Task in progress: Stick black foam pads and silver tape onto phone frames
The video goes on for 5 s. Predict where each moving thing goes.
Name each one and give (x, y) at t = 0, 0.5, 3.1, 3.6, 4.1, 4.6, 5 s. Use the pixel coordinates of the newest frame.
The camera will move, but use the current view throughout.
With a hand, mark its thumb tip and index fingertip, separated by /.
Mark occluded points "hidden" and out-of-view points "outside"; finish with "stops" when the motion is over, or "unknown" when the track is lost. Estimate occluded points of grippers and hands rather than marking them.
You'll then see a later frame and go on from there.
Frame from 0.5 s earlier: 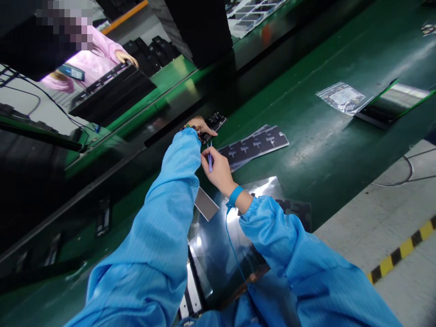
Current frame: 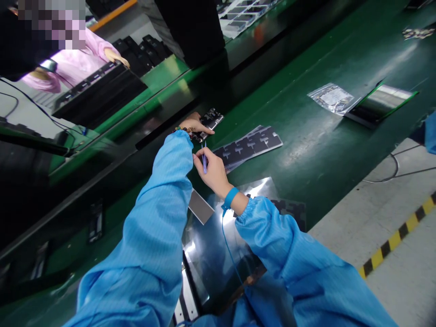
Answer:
blue tweezers: (204, 159) (205, 159) (101, 288) (123, 244) (144, 239) (147, 237) (144, 242)
phone frame with screen film: hidden hidden (17, 326) (122, 268) (137, 264) (128, 279) (127, 278)
phone frame with black pad: (207, 124) (201, 117) (98, 290) (103, 283) stops
left hand: (213, 129)/(202, 123) (205, 116)/(196, 117) (19, 326)/(15, 326) (127, 261)/(138, 245) (134, 256)/(149, 247) (117, 278)/(144, 270) (108, 286)/(154, 271)
right hand: (192, 153)/(196, 160) (193, 155)/(198, 160) (113, 303)/(98, 298) (99, 263)/(123, 239) (126, 253)/(141, 239) (130, 246)/(145, 236) (130, 247)/(139, 245)

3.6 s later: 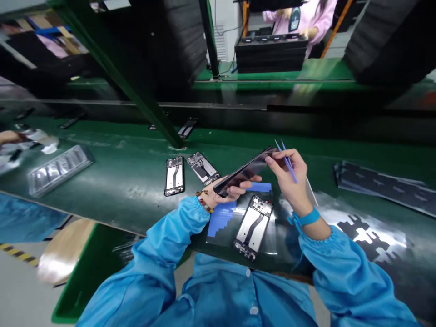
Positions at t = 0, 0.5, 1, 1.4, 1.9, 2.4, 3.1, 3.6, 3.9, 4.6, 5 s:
blue tweezers: (287, 162) (292, 171) (297, 173) (298, 174) (302, 176) (302, 174) (298, 176) (296, 176) (296, 176) (274, 178) (288, 171)
phone frame with screen film: (244, 173) (246, 179) (252, 183) (255, 182) (257, 181) (257, 183) (257, 185) (256, 185) (256, 185) (257, 199) (265, 203)
left hand: (235, 171)/(248, 168) (231, 172)/(247, 176) (248, 176)/(261, 188) (247, 175)/(263, 195) (249, 175)/(265, 186) (249, 177)/(265, 185) (251, 177)/(269, 188) (256, 193)/(264, 183) (257, 193)/(265, 183) (261, 204)/(266, 192) (269, 214)/(277, 203)
right hand: (266, 158)/(277, 158) (271, 168)/(281, 168) (276, 166)/(287, 169) (280, 167)/(285, 172) (282, 169)/(286, 176) (284, 166)/(292, 170) (280, 168)/(286, 171) (280, 169)/(286, 172) (280, 169)/(286, 173) (255, 184)/(260, 177) (271, 176)/(273, 168)

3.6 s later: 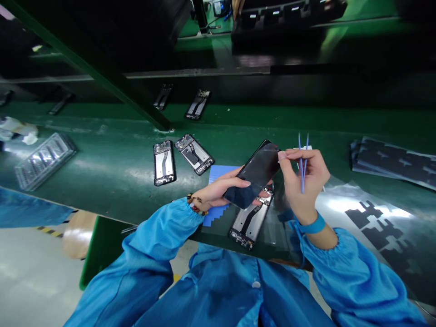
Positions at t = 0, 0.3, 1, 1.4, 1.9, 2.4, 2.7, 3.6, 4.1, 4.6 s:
blue tweezers: (302, 163) (303, 163) (273, 166) (292, 158) (317, 148) (278, 172) (267, 169) (238, 208) (268, 133) (239, 148)
phone frame with screen film: (252, 174) (253, 174) (253, 191) (261, 197) (267, 196) (251, 181) (244, 171) (219, 149) (239, 195) (222, 179)
left hand: (252, 184)/(263, 170) (253, 185)/(264, 169) (258, 196)/(265, 180) (267, 209)/(277, 194) (265, 215)/(273, 203) (252, 173)/(264, 166) (242, 161)/(259, 162) (210, 143)/(238, 142) (247, 168)/(262, 164) (229, 163)/(239, 152)
right hand: (282, 155)/(289, 158) (282, 155)/(289, 160) (251, 174)/(256, 166) (270, 164)/(273, 154) (305, 147)/(301, 138) (256, 177)/(259, 173) (240, 182)/(249, 169) (222, 212)/(227, 210) (253, 140)/(250, 135) (228, 156)/(221, 148)

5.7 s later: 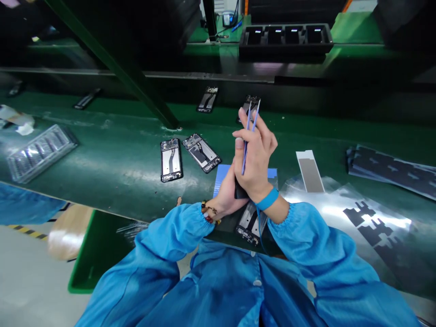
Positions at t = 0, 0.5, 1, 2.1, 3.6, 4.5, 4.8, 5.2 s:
blue tweezers: (249, 137) (313, 179) (366, 162) (344, 161) (319, 159) (309, 170) (295, 195) (305, 176)
phone frame with screen film: (242, 168) (272, 137) (348, 96) (335, 118) stops
phone frame with flex cable: (253, 218) (253, 218) (253, 218) (253, 218) (253, 218) (262, 216) stops
phone frame with flex cable: (250, 108) (250, 108) (250, 108) hidden (139, 161) stops
left hand: (240, 159)/(253, 153) (245, 122)/(265, 130) (319, 100)/(310, 99) unknown
right hand: (239, 141)/(232, 139) (290, 179)/(286, 172) (356, 157)/(350, 154) (336, 153)/(325, 148) (306, 158)/(313, 158) (294, 171)/(309, 174) (285, 189)/(300, 194) (291, 171)/(306, 175)

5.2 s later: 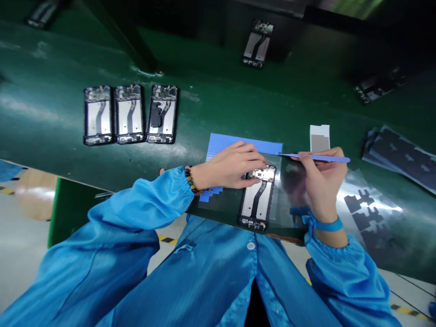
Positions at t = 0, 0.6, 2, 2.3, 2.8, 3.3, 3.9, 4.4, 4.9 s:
blue tweezers: (315, 157) (295, 183) (359, 201) (365, 156) (346, 149) (320, 228) (278, 240) (369, 239) (390, 237)
left hand: (260, 179)/(266, 169) (256, 177)/(264, 171) (273, 182)/(277, 174) (304, 183)/(308, 162) (300, 181)/(302, 157) (262, 207)/(263, 200) (240, 228)/(242, 226) (277, 232)/(271, 223) (327, 244)/(323, 215)
right hand: (300, 150)/(316, 156) (282, 179)/(297, 185) (345, 188)/(358, 189) (352, 149)/(364, 153) (333, 142)/(348, 147) (307, 215)/(323, 226) (264, 232)/(276, 241) (358, 227)/(369, 231) unknown

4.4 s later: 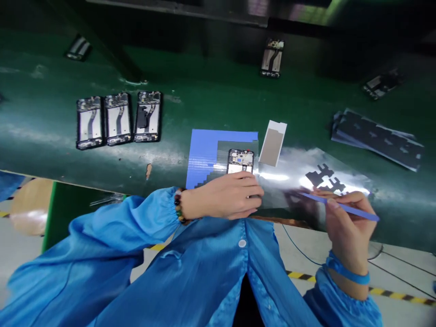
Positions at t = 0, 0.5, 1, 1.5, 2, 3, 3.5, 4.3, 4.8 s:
blue tweezers: (339, 206) (358, 203) (377, 199) (294, 182) (273, 176) (301, 173) (308, 174) (321, 176) (321, 169)
phone frame with flex cable: (240, 177) (238, 177) (238, 177) (240, 182) (239, 182) (238, 182) (238, 93) (307, 59) (244, 52)
phone frame with flex cable: (272, 57) (272, 57) (272, 57) (272, 57) (272, 57) (272, 57) (272, 57) (272, 57) (234, 152)
black foam pad: hidden (339, 193) (337, 187) (260, 171) (238, 170) (236, 169) hidden hidden (246, 48)
left hand: (257, 210)/(252, 204) (306, 219)/(302, 194) (305, 224)/(304, 196) (235, 164)/(243, 152) (234, 164)/(243, 153) (233, 197)/(244, 185) (219, 100)/(238, 97) (317, 79)/(312, 62) (244, 141)/(240, 139)

